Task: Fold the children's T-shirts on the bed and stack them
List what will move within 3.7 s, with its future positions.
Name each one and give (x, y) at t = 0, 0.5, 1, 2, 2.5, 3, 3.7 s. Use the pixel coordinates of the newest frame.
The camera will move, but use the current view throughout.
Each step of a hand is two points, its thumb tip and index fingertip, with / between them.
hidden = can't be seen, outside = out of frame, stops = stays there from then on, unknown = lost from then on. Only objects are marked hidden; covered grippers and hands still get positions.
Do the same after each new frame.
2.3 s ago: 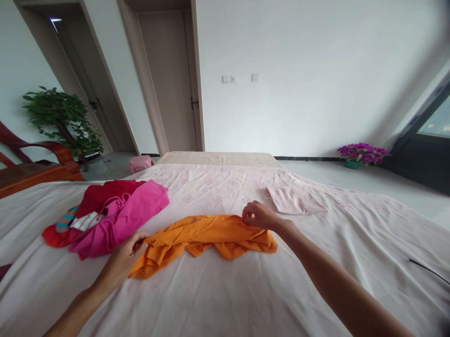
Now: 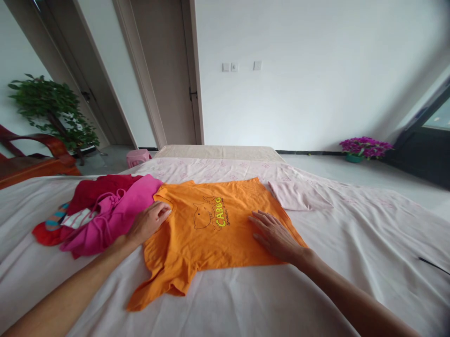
orange printed T-shirt: (214, 227) (216, 228) (215, 228) (217, 216) (214, 217) (216, 226) (217, 224)
left hand: (169, 212)/(170, 211) (141, 300)/(153, 283) (134, 278)/(155, 255) (158, 223)/(161, 221) (150, 235)/(151, 223) (153, 233)/(149, 220) (161, 229)/(167, 219)
right hand: (255, 234)/(249, 219) (272, 267)/(259, 260) (299, 255)/(284, 254) (283, 215)/(283, 217) (286, 219)/(284, 209) (284, 226)/(280, 215) (275, 222)/(270, 212)

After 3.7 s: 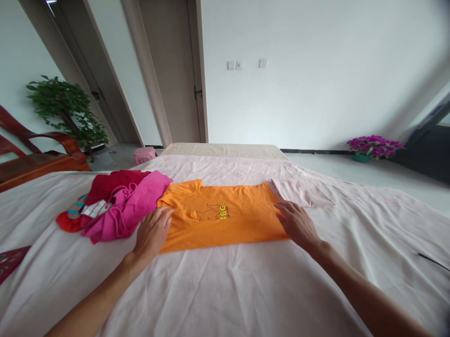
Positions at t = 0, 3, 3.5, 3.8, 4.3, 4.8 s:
folded pale pink T-shirt: (302, 194) (297, 190) (309, 193) (318, 196) (336, 201) (336, 201)
left hand: (170, 219)/(175, 210) (196, 218)/(200, 212) (195, 217)/(201, 212) (194, 216)/(199, 211) (209, 203)/(208, 194) (176, 196)/(175, 189)
right hand: (276, 215)/(271, 206) (305, 191)/(316, 193) unknown

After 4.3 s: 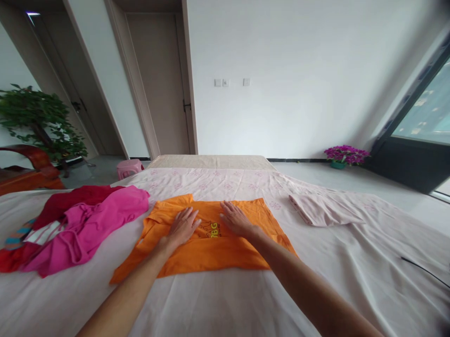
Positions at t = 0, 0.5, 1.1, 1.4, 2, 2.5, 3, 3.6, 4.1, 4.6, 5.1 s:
orange printed T-shirt: (210, 238) (214, 237) (214, 235) (214, 236) (214, 236) (213, 235) (215, 237) (213, 243) (213, 244) (214, 244) (218, 245)
left hand: (199, 220)/(198, 210) (163, 214)/(162, 207) (187, 219)/(186, 209) (190, 222)/(187, 209) (169, 201)/(170, 200) (174, 211)/(173, 205) (166, 208)/(170, 207) (145, 226)/(151, 223) (144, 246)/(152, 244) (145, 260)/(154, 249) (159, 260)/(157, 259)
right hand: (223, 214)/(223, 203) (262, 205)/(264, 198) (263, 198)/(264, 200) (242, 209)/(240, 200) (253, 208)/(254, 200) (254, 207)/(254, 200) (257, 204)/(255, 199) (276, 227)/(270, 228) (279, 237)/(272, 238) (279, 240)/(267, 237) (273, 241)/(271, 245)

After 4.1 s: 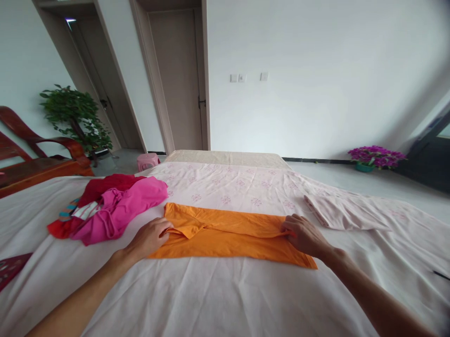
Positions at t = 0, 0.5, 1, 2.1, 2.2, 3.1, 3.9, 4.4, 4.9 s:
orange printed T-shirt: (226, 234) (227, 234) (231, 235) (227, 235) (226, 235) (225, 236) (209, 236) (215, 235) (212, 233)
left hand: (165, 229)/(171, 229) (166, 242)/(174, 233) (178, 243)/(176, 242) (188, 229)/(188, 215) (189, 225)/(188, 214) (204, 234)/(210, 223) (211, 220)/(205, 207) (220, 236)/(219, 220) (232, 236)/(229, 220)
right hand: (292, 235)/(285, 235) (291, 237)/(279, 233) (286, 237)/(284, 241) (278, 221)/(281, 210) (282, 220)/(288, 211) (285, 229)/(286, 232) (232, 217)/(228, 212) (246, 228)/(249, 214) (255, 223)/(251, 211)

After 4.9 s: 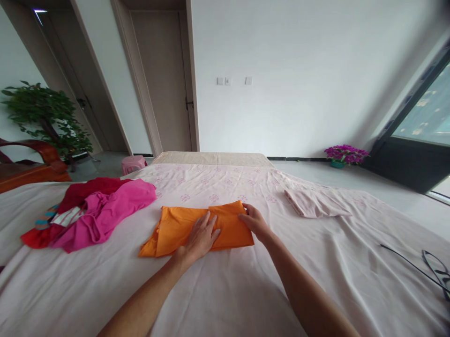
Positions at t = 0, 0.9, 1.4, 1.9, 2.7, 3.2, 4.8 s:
orange printed T-shirt: (200, 228) (220, 226) (208, 225) (199, 226) (200, 228) (201, 228) (316, 198)
left hand: (220, 230)/(217, 216) (214, 218)/(218, 213) (204, 210)/(206, 212) unknown
right hand: (240, 216)/(236, 206) (251, 212)/(249, 207) (227, 214)/(227, 204) (214, 235)/(213, 218) (208, 225)/(210, 212) (224, 217)/(227, 211) (329, 194)/(325, 192)

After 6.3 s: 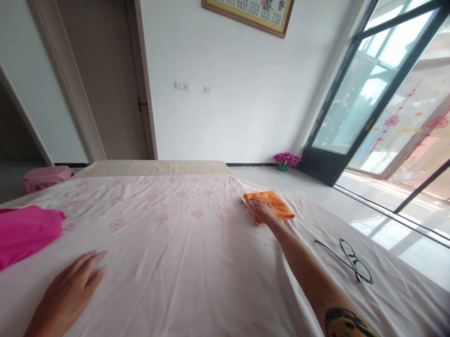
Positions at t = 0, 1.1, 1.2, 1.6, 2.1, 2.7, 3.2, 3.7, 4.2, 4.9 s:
bright pink top with ties: (27, 232) (27, 232) (27, 232) (27, 232) outside outside hidden hidden outside (80, 311)
left hand: (100, 270)/(105, 255) (100, 266)/(107, 252) (101, 266)/(107, 252) (93, 264)/(101, 248) outside outside (97, 278)/(93, 282) (116, 295)/(133, 277) (63, 270)/(75, 258) (48, 306)/(57, 280)
right hand: (251, 204)/(249, 201) (249, 196)/(245, 197) (245, 198)/(243, 196) (226, 210)/(217, 200) (190, 258)/(185, 244) (189, 258)/(184, 246) (192, 255)/(187, 243) (119, 306)/(134, 258) (168, 243)/(167, 242) (207, 244)/(205, 236)

